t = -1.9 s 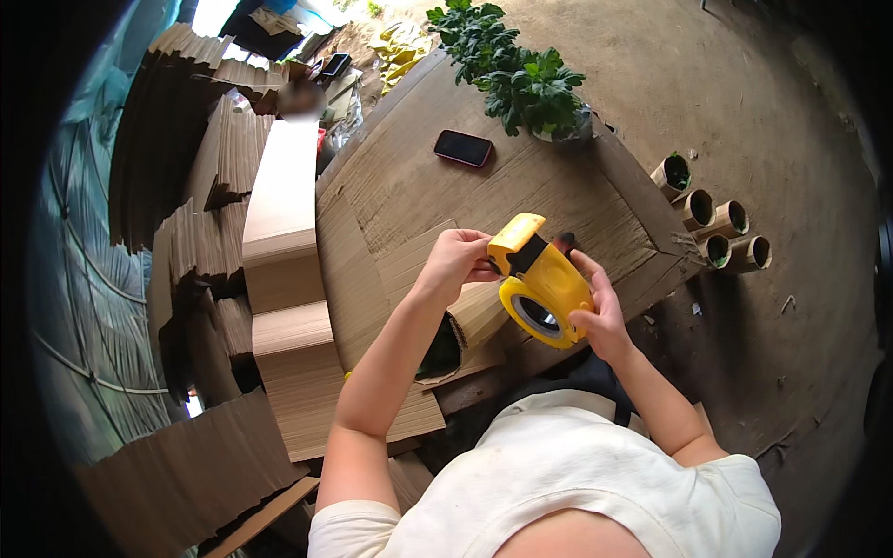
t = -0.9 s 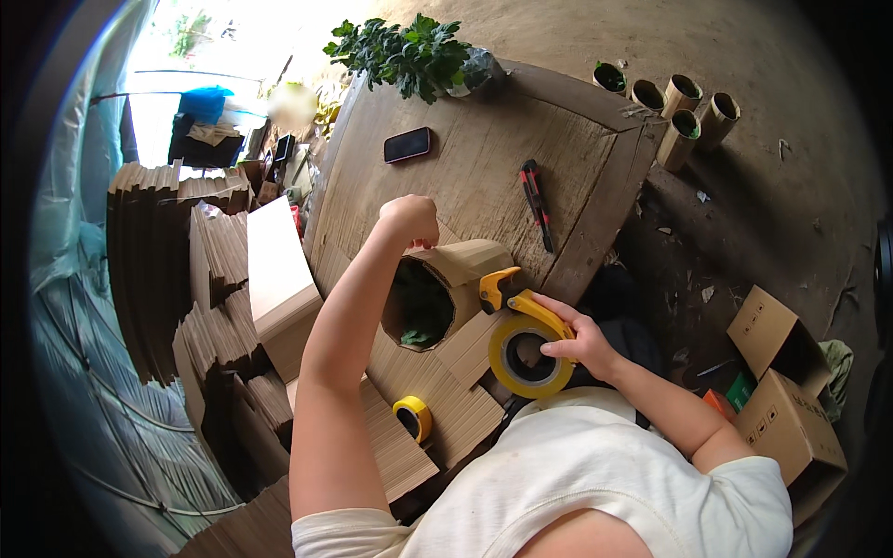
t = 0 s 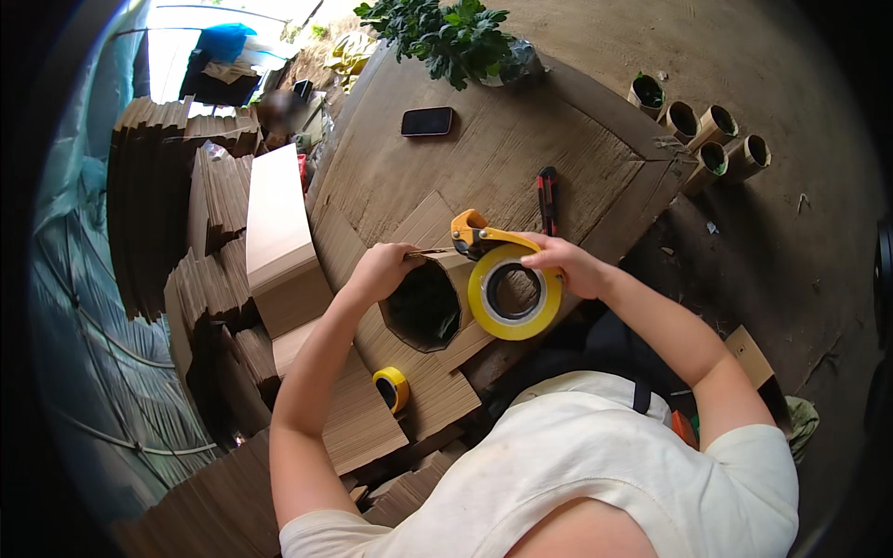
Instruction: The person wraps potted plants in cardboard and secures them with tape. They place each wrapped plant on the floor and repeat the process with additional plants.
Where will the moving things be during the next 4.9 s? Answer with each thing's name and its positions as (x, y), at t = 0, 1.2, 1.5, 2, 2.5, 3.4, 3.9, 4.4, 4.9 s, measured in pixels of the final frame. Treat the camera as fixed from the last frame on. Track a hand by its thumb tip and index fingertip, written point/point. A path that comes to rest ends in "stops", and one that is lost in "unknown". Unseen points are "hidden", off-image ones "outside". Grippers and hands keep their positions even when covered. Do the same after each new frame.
yellow tape dispenser: (509, 279) (492, 361) (497, 357) (458, 303) (445, 349) (444, 342) (449, 349) (462, 375) (469, 376)
cardboard-wrapped plant: (438, 297) (429, 290) (427, 301) (397, 300) (403, 287) (381, 297) (378, 316) (399, 301) (408, 300)
left hand: (418, 267)/(422, 250) (411, 250)/(435, 239) (422, 270)/(444, 265) (383, 266)/(402, 257) (362, 260)/(372, 247) (387, 281)/(393, 300) (396, 324)/(391, 337) (382, 278)/(392, 289) (419, 269)/(429, 282)
right hand: (526, 264)/(503, 243) (506, 367)/(501, 320) (511, 353)/(498, 320) (465, 287)/(453, 275) (451, 347)/(442, 309) (454, 344)/(454, 299) (452, 342)/(435, 314) (471, 385)/(469, 330) (444, 374)/(423, 356)

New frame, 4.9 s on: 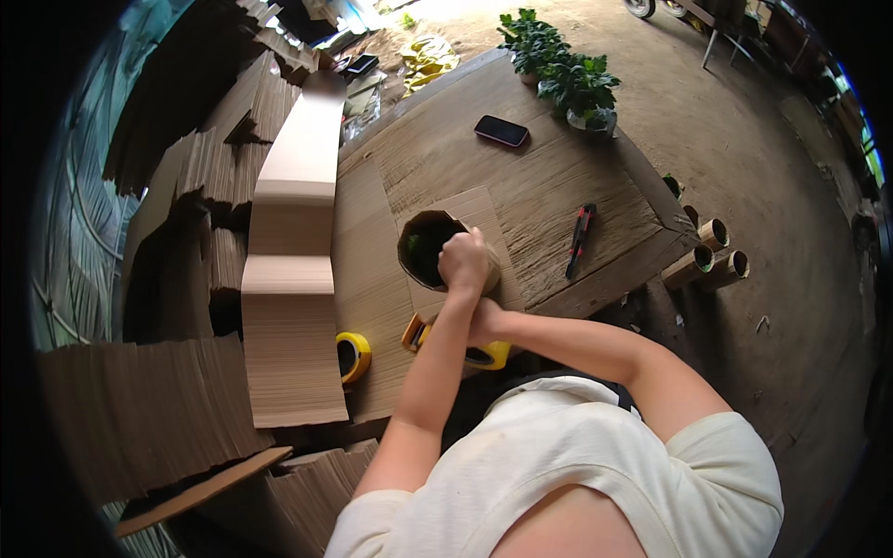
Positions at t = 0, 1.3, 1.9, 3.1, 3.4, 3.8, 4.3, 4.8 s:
yellow tape dispenser: (472, 350) (600, 211) (574, 243) (575, 212) (613, 205) (611, 209) (634, 206) (636, 205)
left hand: (475, 228)/(471, 247) (573, 261)/(574, 214) (535, 313)/(539, 242) (593, 234)/(571, 214) (589, 221)/(592, 199) (613, 242)/(561, 229) (473, 319)/(464, 312) (399, 296)/(391, 286)
right hand: (448, 339)/(431, 317) (653, 233)/(612, 194) (634, 269)/(602, 213) (621, 263)/(608, 218) (645, 193)/(608, 183) (634, 206)/(620, 191) (645, 209)/(657, 203) (460, 252)/(467, 257)

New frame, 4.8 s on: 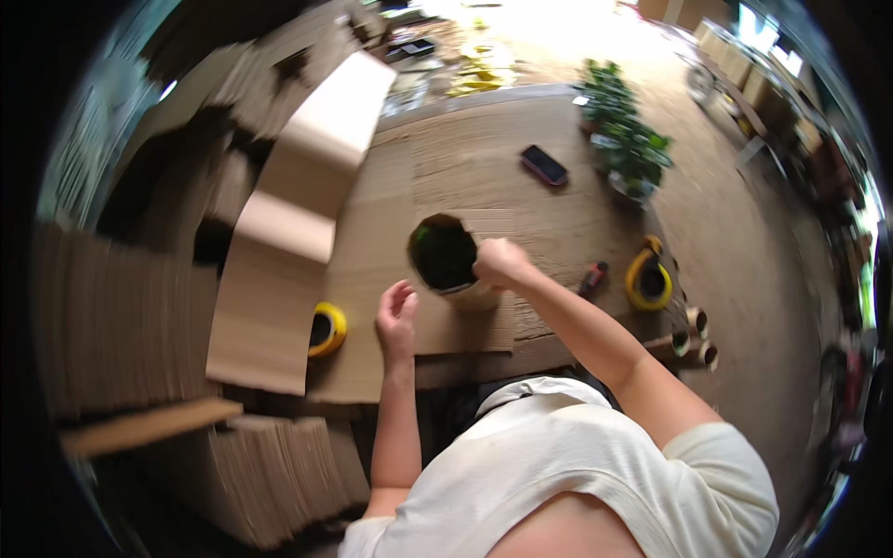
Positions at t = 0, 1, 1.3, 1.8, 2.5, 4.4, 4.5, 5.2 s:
cardboard-wrapped plant: (453, 261) (708, 404) (688, 392) (668, 375) hidden hidden hidden hidden
flat cardboard sheet: (467, 307) (467, 307) (467, 307) (467, 307) (467, 307) (499, 265) (494, 263) (502, 228)
left hand: (411, 294)/(405, 281) (630, 363)/(631, 357) (606, 388)/(603, 384) (598, 389)/(593, 389) (502, 367)/(502, 361) (394, 309)/(399, 293) (399, 313)/(401, 296) (509, 333)/(503, 320)
right hand: (483, 271)/(488, 278) (702, 423)/(703, 421) (683, 405)/(683, 402) (669, 387)/(664, 388) (560, 323)/(570, 304) (566, 185)/(568, 174) (566, 185)/(567, 180) (561, 217)/(560, 202)

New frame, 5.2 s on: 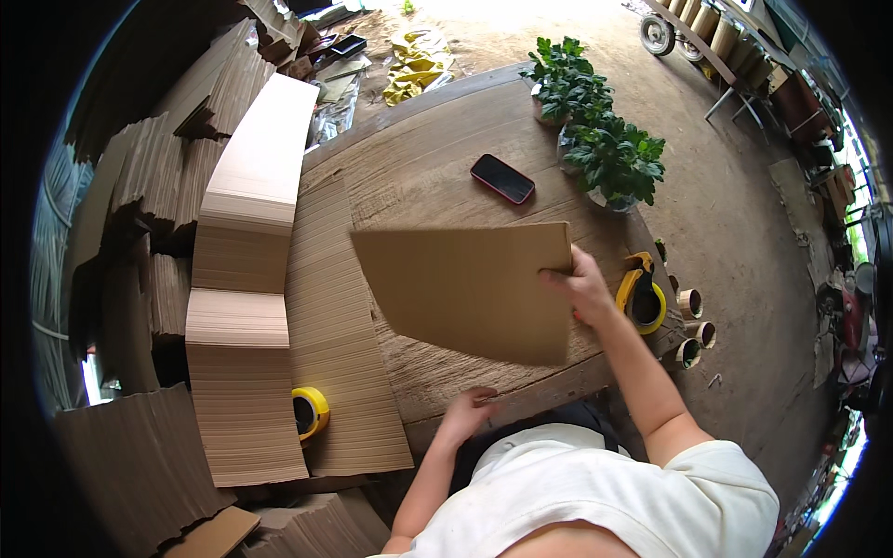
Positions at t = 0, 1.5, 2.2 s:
flat cardboard sheet: (472, 290) (471, 329) (454, 329)
left hand: (497, 400)/(488, 381) (418, 366)/(428, 369) (411, 370)/(405, 361)
right hand: (543, 277)/(539, 254) (552, 310)/(550, 304) (599, 207)/(613, 189)

